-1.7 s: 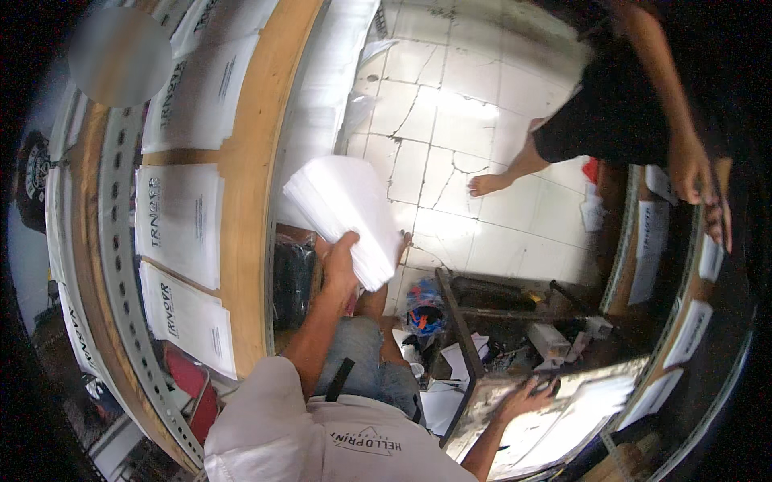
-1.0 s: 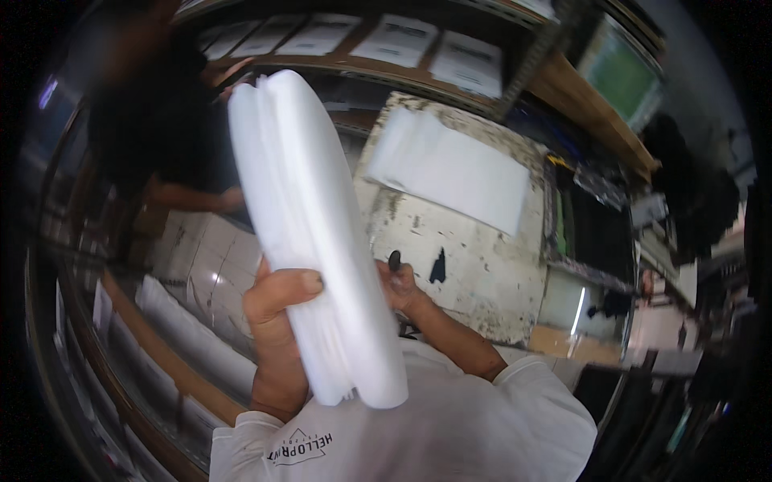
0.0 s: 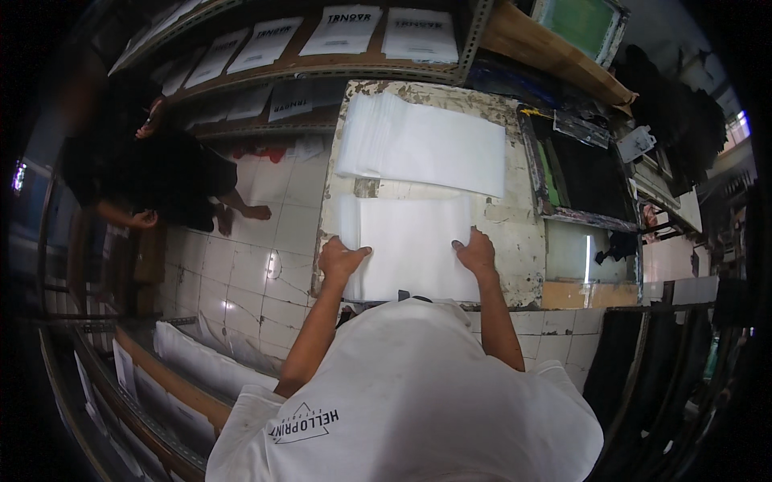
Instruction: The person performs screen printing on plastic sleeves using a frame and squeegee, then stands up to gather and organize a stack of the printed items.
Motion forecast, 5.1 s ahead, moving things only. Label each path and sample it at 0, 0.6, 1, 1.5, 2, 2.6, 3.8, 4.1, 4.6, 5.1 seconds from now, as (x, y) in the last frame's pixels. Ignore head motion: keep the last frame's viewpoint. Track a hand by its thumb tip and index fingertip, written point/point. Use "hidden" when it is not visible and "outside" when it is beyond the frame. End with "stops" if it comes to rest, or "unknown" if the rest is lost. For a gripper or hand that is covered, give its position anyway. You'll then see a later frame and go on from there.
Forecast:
stack of white plastic sleeves: (409, 247) (413, 201) (422, 219) (420, 210) (473, 174) (486, 183) (508, 193) (511, 183) (519, 173) (518, 175)
left hand: (360, 255)/(344, 248) (348, 235)/(336, 226) (360, 238)/(348, 227) (360, 219)/(344, 210) (389, 230)/(361, 207) (380, 208)/(388, 202) (380, 233)/(392, 215) (387, 232)/(395, 222) (393, 186)/(383, 188) (395, 215)/(400, 180)
right hand: (459, 246)/(466, 235) (477, 236)/(481, 225) (475, 226)/(483, 215) (506, 215)/(509, 202) (508, 131)/(489, 118) (537, 147)/(528, 121) (584, 131)/(577, 103) (599, 122)/(592, 97) (594, 109)/(587, 90) (615, 99)/(609, 88)

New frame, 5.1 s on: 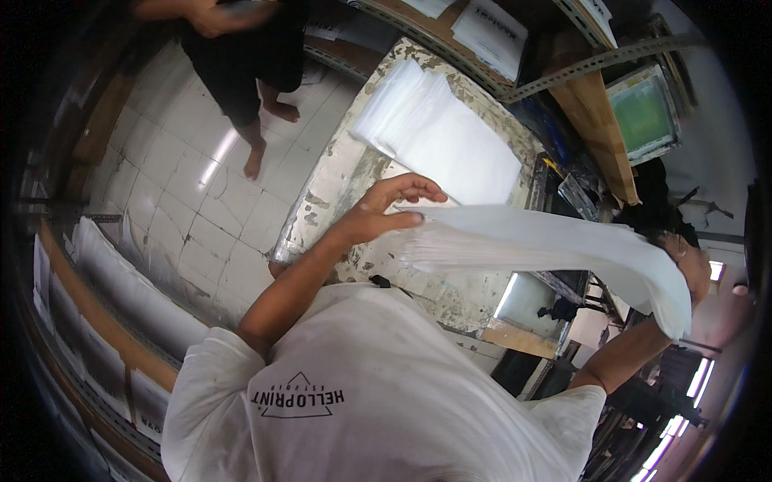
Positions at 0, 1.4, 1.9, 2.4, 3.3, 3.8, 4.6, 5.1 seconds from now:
stack of white plastic sleeves: (543, 243) (448, 218) (459, 191) (471, 164) stops
left hand: (424, 231)/(438, 191) (393, 184)/(384, 167) (407, 165)/(397, 150) (427, 139)/(426, 94) (424, 206)/(448, 164) (444, 222)/(458, 174) (181, 306)/(190, 305) (145, 299)/(162, 323)
right hand: (656, 252)/(658, 241) (493, 259)/(512, 258) (501, 230)/(508, 224) (504, 196)/(523, 186) (466, 115)/(478, 107) (465, 127)/(482, 118) (332, 178)/(344, 158) (371, 182)/(381, 159)

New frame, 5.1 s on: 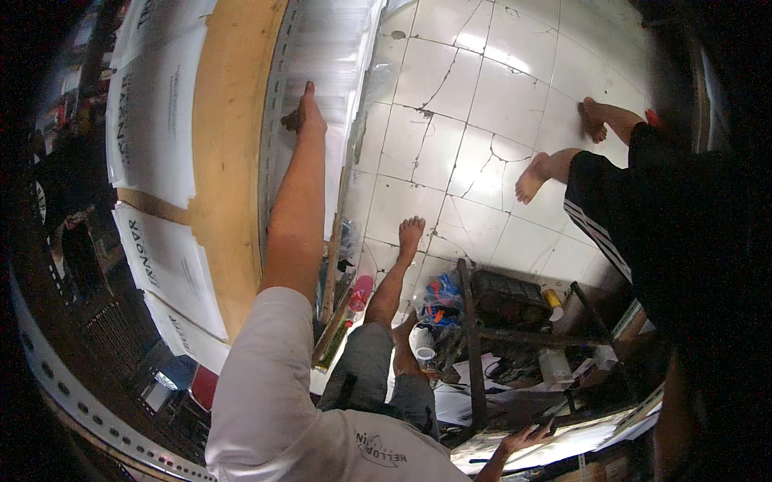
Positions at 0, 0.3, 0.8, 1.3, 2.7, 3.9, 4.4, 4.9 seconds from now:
stack of white plastic sleeves: hidden hidden (313, 123) (311, 170) outside (514, 481) (510, 465) (507, 470)
left hand: (314, 84)/(289, 116) (309, 102)/(284, 121) (311, 109)/(287, 123) (292, 167)/(292, 164) outside (521, 465)/(537, 460) (523, 453)/(540, 449) (533, 462)/(541, 454)
right hand: (533, 425)/(550, 419) (527, 431)/(548, 426) (525, 434)/(548, 424) (534, 431)/(550, 423) (512, 463)/(525, 438) outside (479, 471)/(483, 470) (495, 478)/(498, 475)

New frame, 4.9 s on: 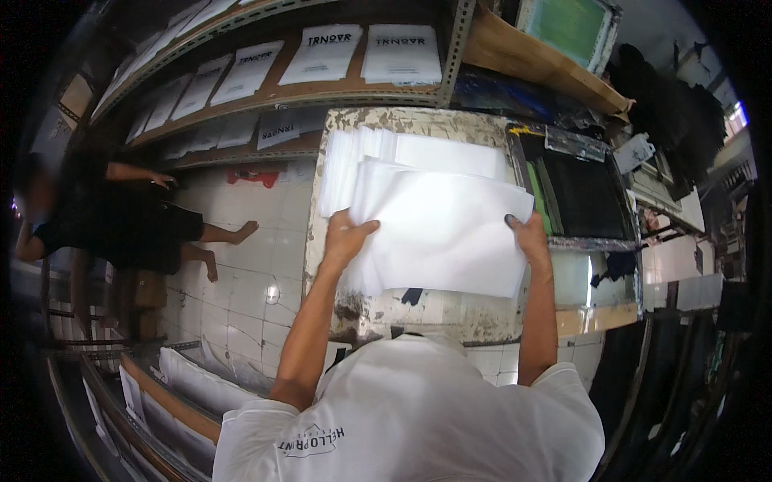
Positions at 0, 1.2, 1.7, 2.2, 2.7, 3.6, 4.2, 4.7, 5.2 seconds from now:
stack of white plastic sleeves: (440, 231) (439, 181) (439, 181) (439, 181) hidden hidden hidden hidden hidden
stack of white plastic sleeves: hidden hidden hidden hidden hidden hidden hidden (249, 401) (267, 404)
left hand: (376, 224)/(369, 218) (430, 215)/(415, 178) (321, 328)/(302, 316) (258, 394)/(262, 395) (231, 403)/(249, 413) (233, 402)/(248, 417) (235, 405)/(248, 413) (238, 407)/(249, 413) (257, 416)/(262, 416)
right hand: (507, 217)/(509, 210) (456, 197)/(471, 174) (349, 244)/(344, 212) (333, 252)/(337, 225) (345, 243)/(348, 215) (350, 250)/(331, 237) stops

